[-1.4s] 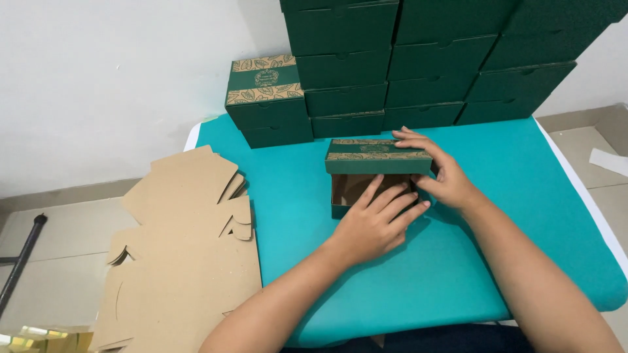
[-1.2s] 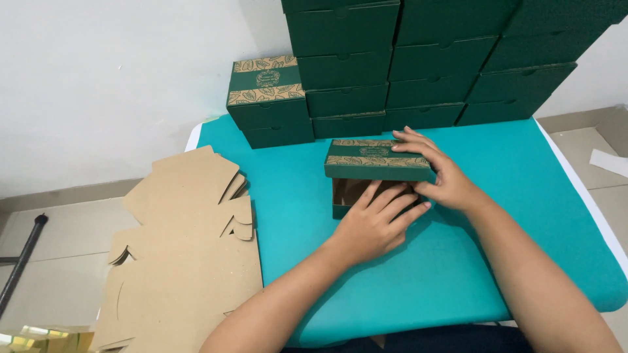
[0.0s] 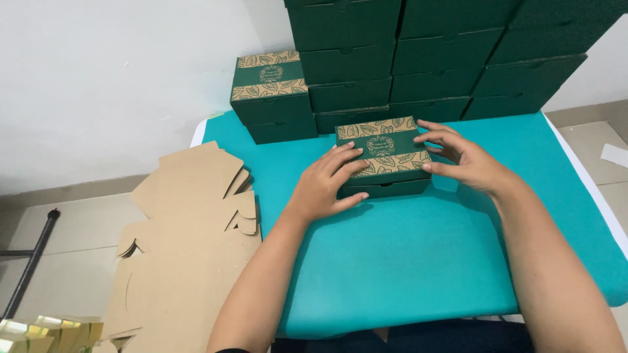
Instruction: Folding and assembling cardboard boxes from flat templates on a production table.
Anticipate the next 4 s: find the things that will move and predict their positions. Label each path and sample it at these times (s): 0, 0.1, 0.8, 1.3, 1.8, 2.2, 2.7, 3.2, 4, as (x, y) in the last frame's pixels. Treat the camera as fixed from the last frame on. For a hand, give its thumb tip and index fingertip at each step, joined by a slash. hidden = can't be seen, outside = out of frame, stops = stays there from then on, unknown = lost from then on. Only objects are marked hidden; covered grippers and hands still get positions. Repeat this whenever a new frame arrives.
green cardboard box with leaf-patterned lid: (383, 157) (382, 157) (383, 158) (381, 164) (231, 96) (254, 55) (256, 63) stops
flat brown cardboard box template: (186, 253) (186, 253) (186, 253) (186, 253) (186, 253) (186, 253) (186, 253) (193, 260) (397, 258)
left hand: (371, 195)/(371, 163) (371, 196)/(370, 164) (373, 190)/(372, 160) (344, 172)/(337, 167) (198, 130)/(184, 118) (221, 71)/(209, 67) (164, 308)/(164, 269) outside outside
right hand: (423, 170)/(415, 140) (423, 173)/(419, 133) (423, 175)/(426, 119) (419, 198)/(420, 156) (270, 127)/(284, 82) (289, 78)/(314, 87) (257, 329)/(245, 292) (263, 334)/(240, 323) (493, 330)/(494, 324)

